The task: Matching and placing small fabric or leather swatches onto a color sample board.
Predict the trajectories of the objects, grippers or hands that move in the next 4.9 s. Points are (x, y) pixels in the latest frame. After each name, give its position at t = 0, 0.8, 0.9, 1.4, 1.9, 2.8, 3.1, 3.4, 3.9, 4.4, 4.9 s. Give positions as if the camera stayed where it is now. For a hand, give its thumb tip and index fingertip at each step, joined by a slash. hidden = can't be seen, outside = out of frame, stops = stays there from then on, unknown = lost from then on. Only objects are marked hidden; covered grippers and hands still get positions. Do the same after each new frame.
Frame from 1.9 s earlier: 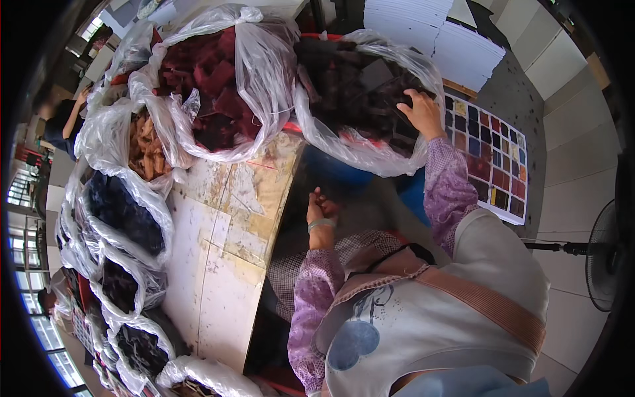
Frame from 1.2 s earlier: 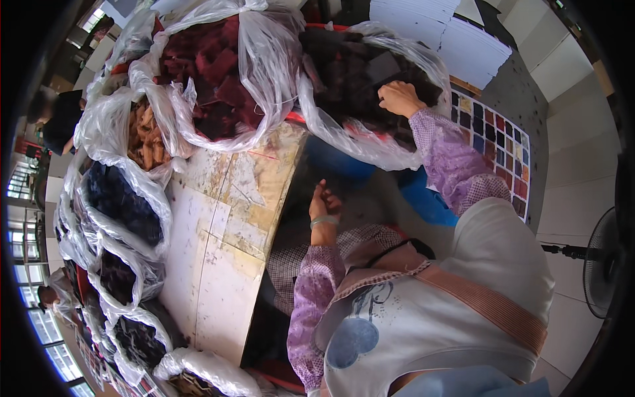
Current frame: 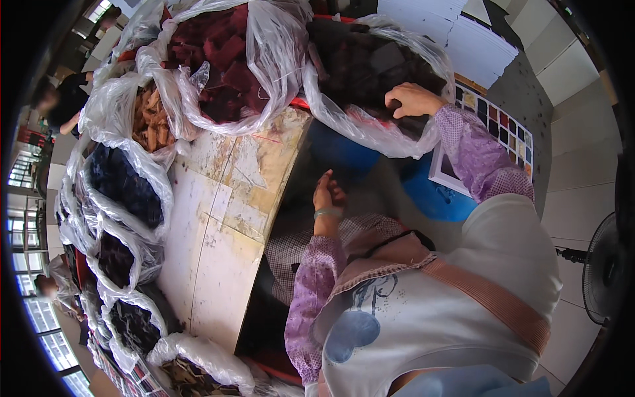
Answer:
white color sample board: (129, 377) (129, 377) (129, 377) (129, 377) (129, 377) (129, 377) (129, 377) (129, 377) outside (196, 301) (236, 242)
small dark fabric scraps: (336, 194) (336, 188) (338, 185) hidden hidden (434, 391) hidden hidden hidden hidden hidden
left hand: (324, 174)/(327, 172) (323, 173)/(327, 170) (325, 171)/(329, 168) (309, 181)/(316, 173) (285, 218)/(293, 206) outside/(435, 396) (444, 372)/(448, 369) outside outside (233, 373)/(222, 348) (273, 321)/(273, 310)
right hand: (396, 111)/(392, 107) (386, 101)/(383, 97) (381, 95)/(381, 91) (313, 190)/(314, 185) (285, 241)/(278, 237) (290, 335)/(287, 332) (248, 340)/(244, 340) (173, 368)/(180, 366) (151, 362)/(155, 361) (208, 175)/(207, 183) (223, 154)/(222, 143)

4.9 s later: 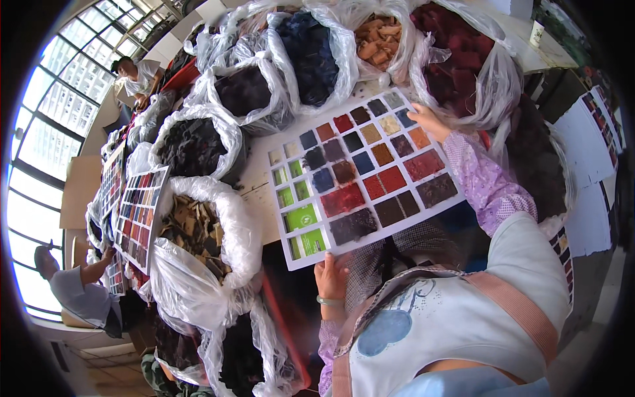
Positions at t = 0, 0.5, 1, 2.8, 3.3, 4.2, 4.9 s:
white color sample board: (362, 174) (349, 155) stops
maroon fabric swatch: hidden hidden hidden (288, 187) (302, 192) stops
dark brown fabric swatch: hidden hidden hidden (322, 195) (300, 220) (308, 222) (308, 222)
left hand: (327, 253)/(332, 246) (353, 231)/(359, 234) (430, 93)/(423, 77) (274, 198)/(276, 190) (291, 207)/(288, 196) (295, 208)/(295, 195) (308, 212)/(291, 194)
right hand: (406, 113)/(407, 107) (509, 135)/(509, 126) (538, 149)/(541, 142) (341, 193)/(341, 189) (314, 227)/(313, 220) (312, 213)/(308, 203) (314, 196)/(315, 194)

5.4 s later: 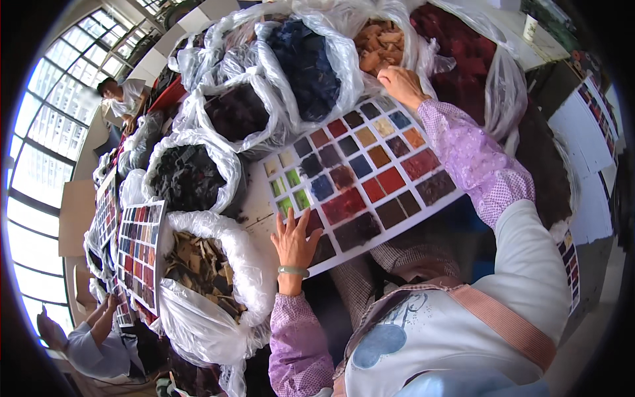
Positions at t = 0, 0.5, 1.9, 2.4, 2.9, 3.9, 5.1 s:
navy blue fabric swatch: hidden hidden hidden (262, 179) (285, 206) stops
orange fabric swatch: hidden hidden (328, 55) (297, 156) (302, 196) stops
left hand: (317, 228)/(304, 206) (299, 99)/(304, 93) (308, 77)/(310, 70) (259, 185)/(254, 168) (278, 203)/(281, 193) (294, 219)/(290, 202) (188, 152)/(179, 143)
right hand: (378, 78)/(380, 79) (379, 50)/(374, 39) (325, 50)/(324, 48) (304, 148)/(300, 145) (300, 189)/(300, 182) (307, 200)/(304, 199) (259, 96)/(254, 90)

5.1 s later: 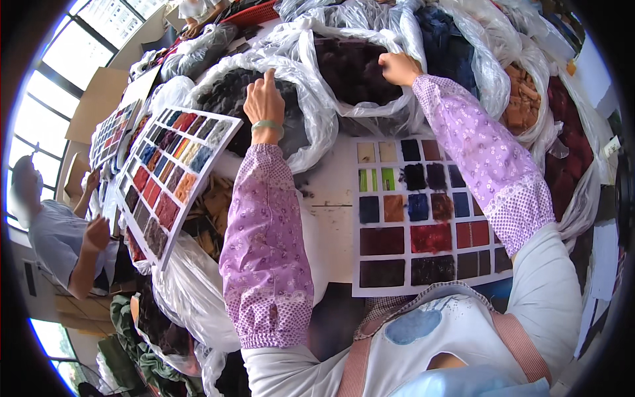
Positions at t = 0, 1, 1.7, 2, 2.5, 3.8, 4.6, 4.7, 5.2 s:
left hand: (272, 87)/(266, 71) (366, 193)/(372, 184) (363, 188)/(369, 183) (373, 182)/(374, 181) (264, 356)/(255, 348) (276, 372)/(272, 366) (361, 155)/(360, 151) (371, 161)/(370, 153) (361, 161)/(361, 151)
right hand: (380, 69)/(376, 60) (384, 167)/(375, 165) (384, 170)/(386, 160) (389, 172)/(388, 169) (260, 230)/(256, 229) (384, 154)/(382, 153) (385, 162)/(384, 148) (385, 160)/(387, 146) (381, 154)/(384, 136)

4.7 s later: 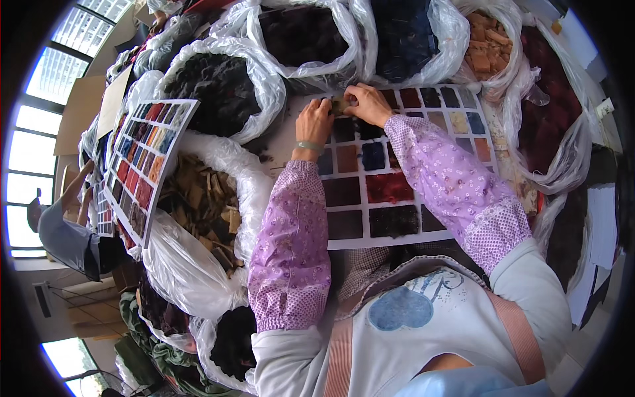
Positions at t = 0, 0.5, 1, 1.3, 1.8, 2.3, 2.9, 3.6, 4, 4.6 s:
white color sample board: (147, 164) (147, 164) (147, 164) (147, 164) (147, 164) (147, 164) (147, 164) (154, 149) (206, 160) (419, 15)
left hand: (329, 115)/(327, 107) (321, 116)/(320, 107) (329, 111)/(329, 101) (323, 111)/(322, 99) (320, 105)/(318, 101) (319, 103)/(318, 95) (316, 112)/(318, 106) (153, 214)/(133, 214) (295, 215)/(242, 203) (342, 105)/(342, 99)
right hand: (346, 112)/(348, 99) (343, 108)/(344, 90) (346, 103)/(347, 86) (343, 107)/(344, 89) (341, 110)/(341, 93) (334, 110)/(342, 87) (342, 109)/(343, 91) (224, 192)/(229, 184) (271, 137)/(266, 130) (541, 53)/(533, 37)

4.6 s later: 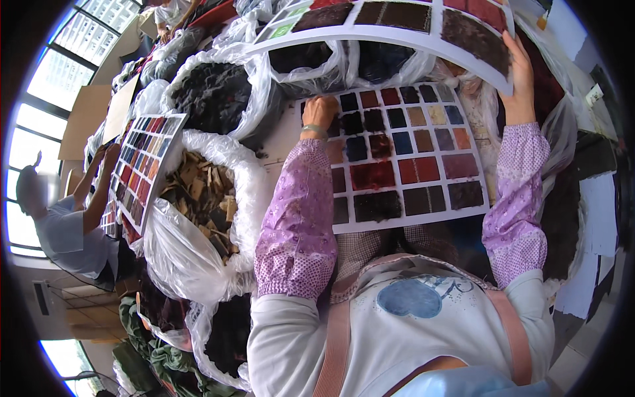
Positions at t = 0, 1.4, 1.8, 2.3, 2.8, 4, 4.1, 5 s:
white color sample board: (397, 20) (430, 35) (444, 100) (453, 138) (394, 170) (443, 152) stops
left hand: (333, 105)/(333, 100) (305, 110)/(318, 99) (311, 121)/(314, 104) (315, 131)/(324, 131) (287, 219)/(284, 203) (455, 106)/(462, 99) (469, 108)/(477, 102) (520, 125)/(523, 113)
right hand: (506, 36)/(498, 24) (520, 84)/(511, 75) (552, 163)/(543, 148) (558, 192)/(549, 173) (484, 179)/(481, 163) (568, 153)/(571, 145) (566, 163)/(569, 155) (583, 222)/(585, 218)

